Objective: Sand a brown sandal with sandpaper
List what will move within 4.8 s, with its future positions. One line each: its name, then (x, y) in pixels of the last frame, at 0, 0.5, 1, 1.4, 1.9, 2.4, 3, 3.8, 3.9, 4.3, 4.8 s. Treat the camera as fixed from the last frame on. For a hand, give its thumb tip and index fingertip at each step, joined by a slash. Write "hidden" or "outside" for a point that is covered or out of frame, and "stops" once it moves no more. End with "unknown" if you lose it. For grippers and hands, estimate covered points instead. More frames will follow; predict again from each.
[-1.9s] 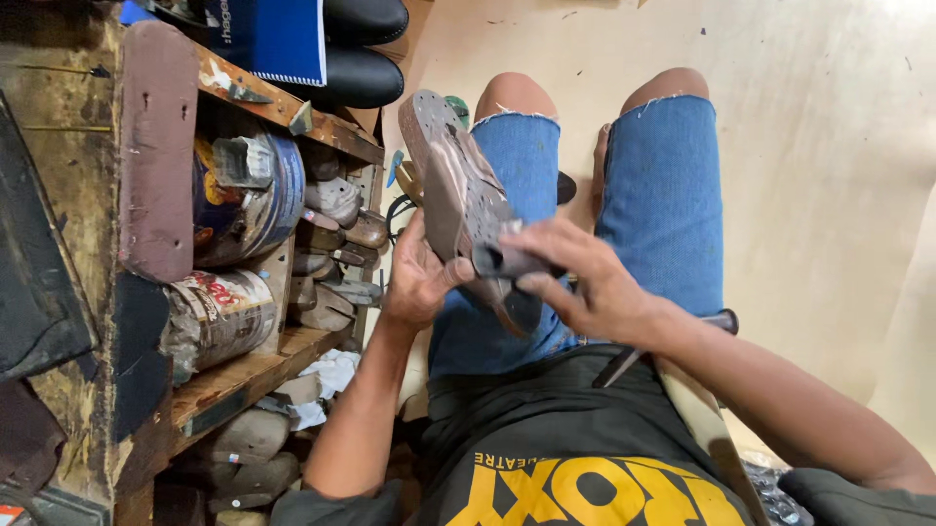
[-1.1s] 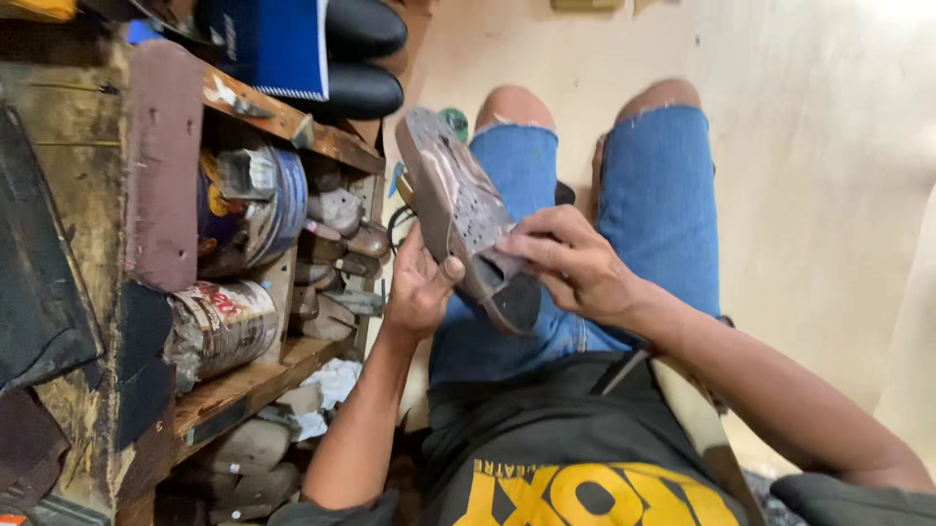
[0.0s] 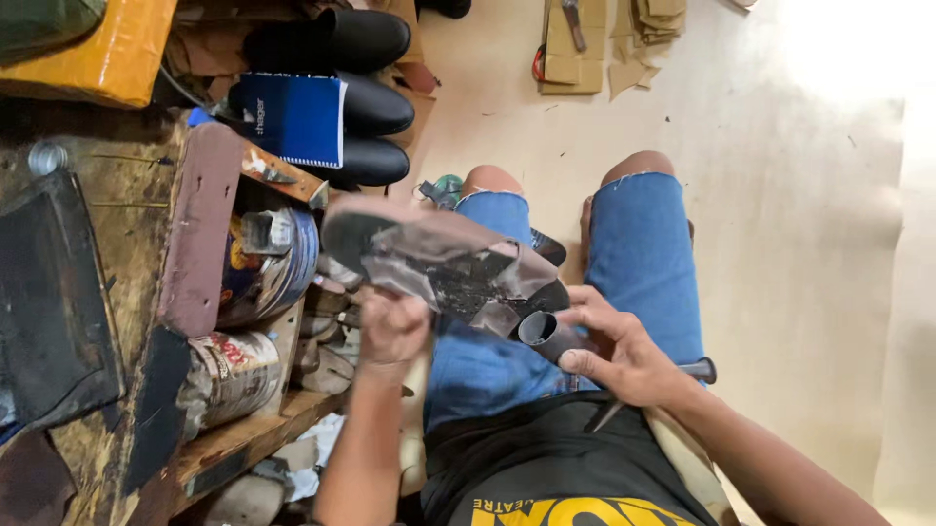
brown cross-strap sandal: (443, 269) (526, 225) (756, 215) (739, 265) (730, 272) stops
brown cross-strap sandal: hidden (684, 250) (684, 250) (684, 250) (672, 255) (702, 164) (602, 170) (446, 290) (449, 286) (445, 273) (455, 243)
dark sandpaper roll: (556, 339) (650, 327) (764, 272) (737, 279) (662, 283) (710, 190) (725, 196) (467, 283) (471, 274) (482, 298) (480, 255)
left hand: (390, 297)/(387, 255) (593, 354)/(563, 319) (528, 265)/(515, 217) (491, 245)/(478, 229) (491, 240)/(475, 224) (503, 237)/(486, 214) (525, 239)/(542, 222) (422, 286)/(443, 273) (425, 281)/(443, 276) (418, 282)/(434, 273) (429, 276)/(441, 268)
right hand: (562, 357)/(546, 323) (680, 342)/(592, 288) (776, 276)/(757, 268) (740, 273)/(734, 276) (672, 307)/(661, 276) (714, 187)/(711, 189) (762, 201)/(705, 183) (466, 297)/(460, 260) (469, 287)/(467, 249) (479, 314)/(468, 278) (472, 275)/(470, 227)

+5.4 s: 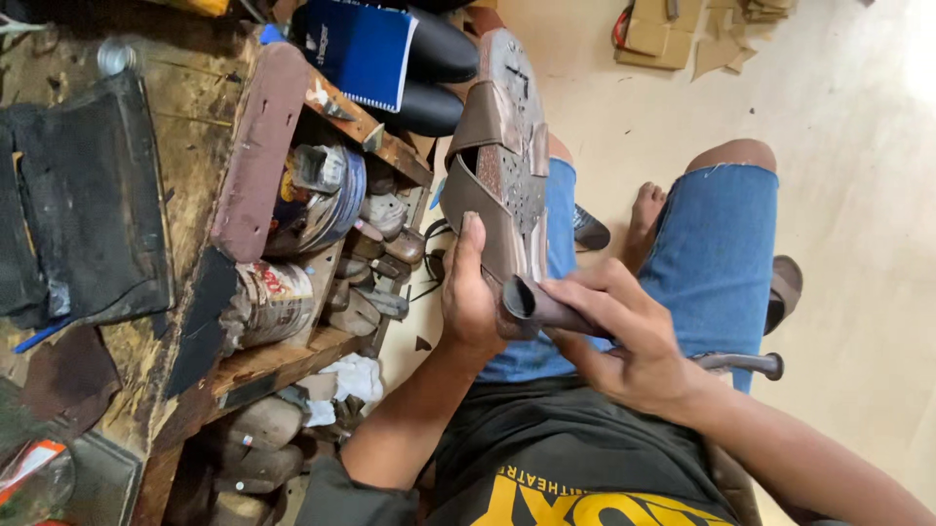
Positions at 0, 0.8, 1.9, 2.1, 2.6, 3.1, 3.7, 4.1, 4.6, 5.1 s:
brown cross-strap sandal: (499, 183) (493, 193) (525, 255) (521, 255) (523, 230) (515, 350) stops
dark sandpaper roll: (551, 308) (587, 283) (585, 229) (564, 230) (551, 257) (552, 264) (534, 245) (552, 249) (533, 303) (520, 274)
left hand: (478, 220)/(477, 212) (483, 198)/(499, 197) (497, 261)/(528, 247) (498, 259)/(513, 256) (473, 220)/(533, 221) (487, 368)/(498, 381) (479, 262)/(489, 278) (482, 262)/(490, 284) stops
right hand: (549, 320)/(547, 278) (579, 304)/(582, 264) (578, 249)/(567, 220) (568, 238)/(560, 209) (540, 281)/(544, 230) (555, 275)/(547, 245) (527, 265)/(528, 212) (541, 270)/(540, 219) (532, 327)/(526, 280) (510, 303)/(515, 247)

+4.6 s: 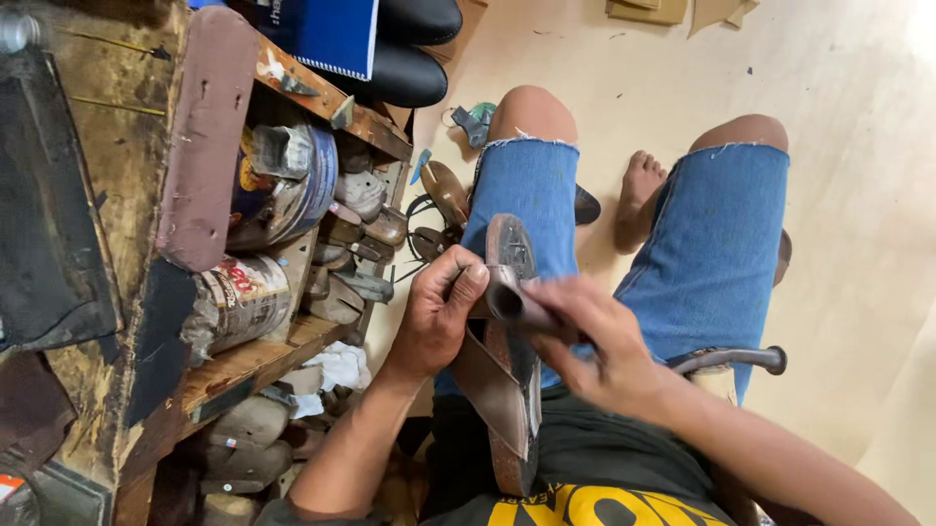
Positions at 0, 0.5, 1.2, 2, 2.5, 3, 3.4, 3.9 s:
dark sandpaper roll: (532, 311) (519, 284) (570, 297) (518, 286) (539, 312) (568, 289) (535, 287) (537, 352)
left hand: (477, 265)/(485, 290) (478, 260)/(487, 287) (476, 265)/(485, 291) (478, 264)/(490, 286) (472, 272)/(484, 291) (468, 269)/(479, 292) (464, 270)/(479, 291) (453, 271)/(463, 296)
right hand: (531, 337)/(524, 287) (508, 315)/(513, 254) (568, 317)/(570, 275) (536, 291)/(513, 258) (544, 333)/(530, 292) (567, 305)/(556, 270) (520, 305)/(502, 273) (546, 370)/(529, 338)

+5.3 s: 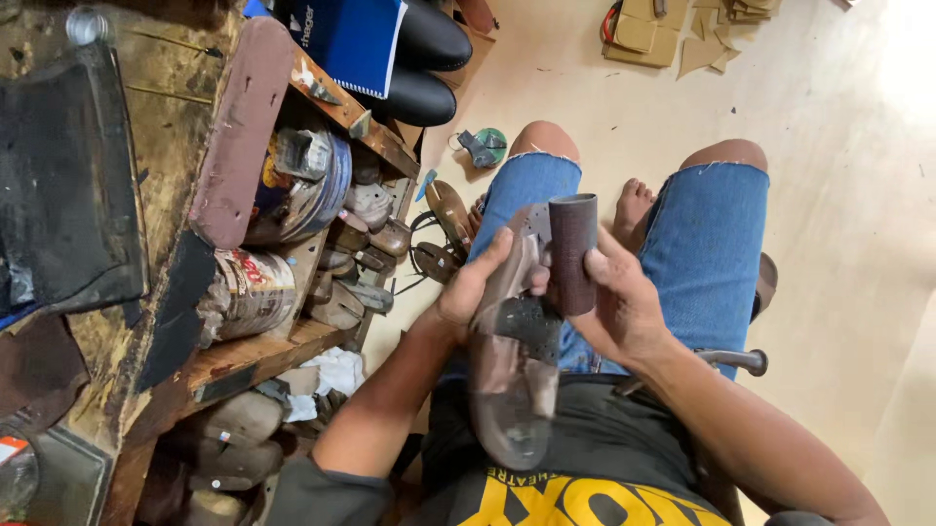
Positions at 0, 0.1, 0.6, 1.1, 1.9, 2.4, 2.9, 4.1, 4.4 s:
brown cross-strap sandal: (516, 333) (522, 320) (517, 320) (518, 316) (522, 317) (522, 314) (523, 321) stops
dark sandpaper roll: (572, 254) (582, 245) (541, 287) (547, 259) (542, 243) (553, 226) (539, 290) (532, 322) (541, 266)
left hand: (515, 235)/(547, 265) (512, 204)/(533, 216) (506, 220)/(516, 198) (504, 212)/(531, 214) (513, 203)/(532, 200) (513, 200)/(535, 195) (507, 226)/(520, 195) (498, 205)/(518, 200) (497, 213)/(527, 201)
right hand: (589, 258)/(559, 230) (580, 260)/(572, 224) (553, 285)/(537, 272) (564, 264)/(549, 240) (559, 253)/(532, 225) (557, 249)/(539, 210) (553, 319)/(535, 275) (549, 336)/(530, 300) (560, 267)/(538, 247)

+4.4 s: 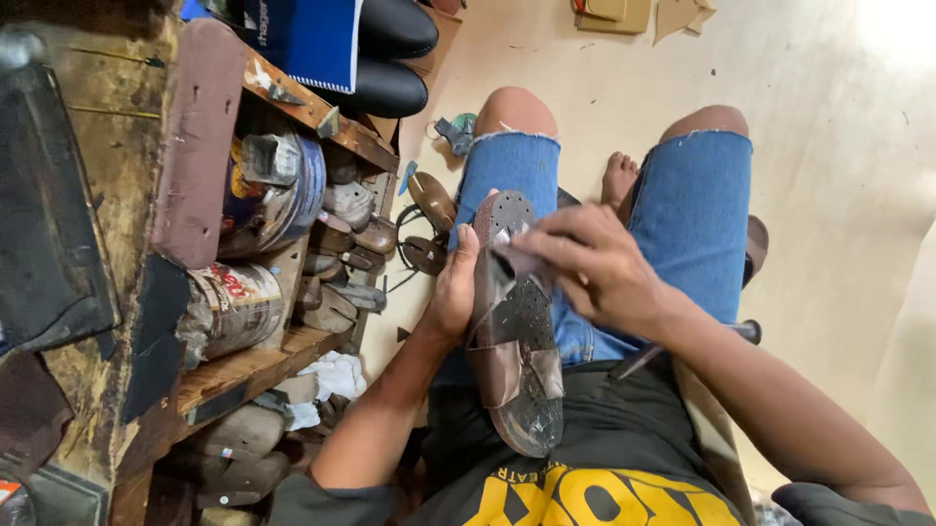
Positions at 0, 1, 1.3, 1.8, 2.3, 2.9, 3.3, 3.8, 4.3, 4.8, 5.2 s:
brown cross-strap sandal: (515, 321) (477, 300) (478, 301) (477, 303) (475, 308) stops
dark sandpaper roll: (524, 260) (508, 300) (544, 314) (512, 320) (517, 363) (553, 353) (526, 376) (524, 344) (515, 327) (510, 303) (518, 299)
left hand: (473, 209)/(505, 191) (496, 336)/(490, 269) (492, 336)/(487, 270) (500, 343)/(491, 265) (490, 346)/(479, 262) (495, 346)/(479, 263) (497, 344)/(480, 265) (494, 348)/(480, 269) (501, 357)/(485, 266) (492, 358)/(477, 270) (493, 356)/(481, 272)
right hand: (543, 259)/(519, 241) (513, 323)/(505, 269) (539, 334)/(530, 291) (518, 340)/(505, 295) (522, 385)/(507, 345) (560, 356)/(550, 330) (551, 381)/(523, 359) (543, 341)/(515, 329) (533, 328)/(506, 303) (524, 305)/(503, 286) (520, 321)/(499, 275)

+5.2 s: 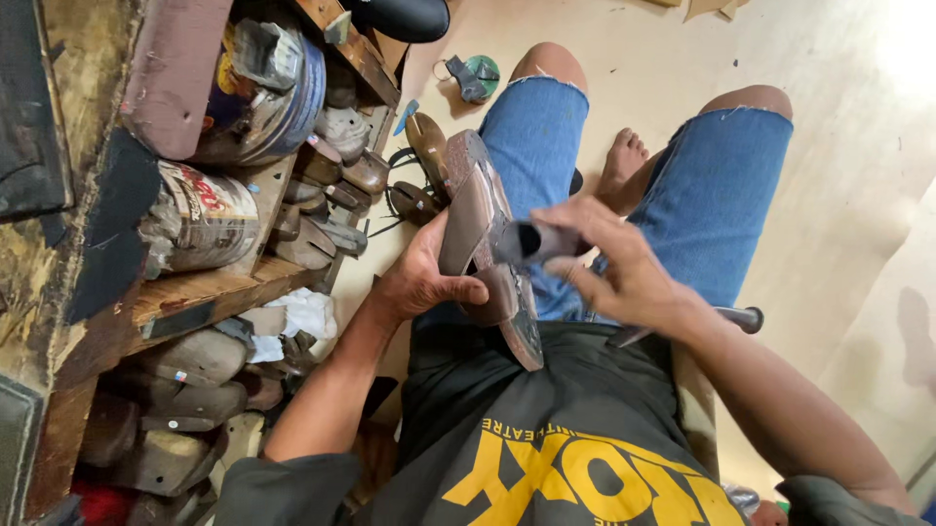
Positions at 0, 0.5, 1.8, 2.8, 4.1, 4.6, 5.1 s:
brown cross-strap sandal: (486, 248) (488, 254) (558, 211) (308, 276) (310, 267) (309, 253) (317, 238)
dark sandpaper roll: (544, 241) (538, 295) (715, 194) outside hidden hidden hidden
left hand: (504, 300)/(502, 211) (499, 302)/(494, 209) (437, 225)/(461, 198) (255, 317)/(324, 263) (259, 305)/(326, 251) (263, 295)/(329, 241) (275, 283)/(312, 231)
right hand: (542, 265)/(529, 212) (530, 319)/(521, 267) (735, 196)/(698, 188) outside unknown

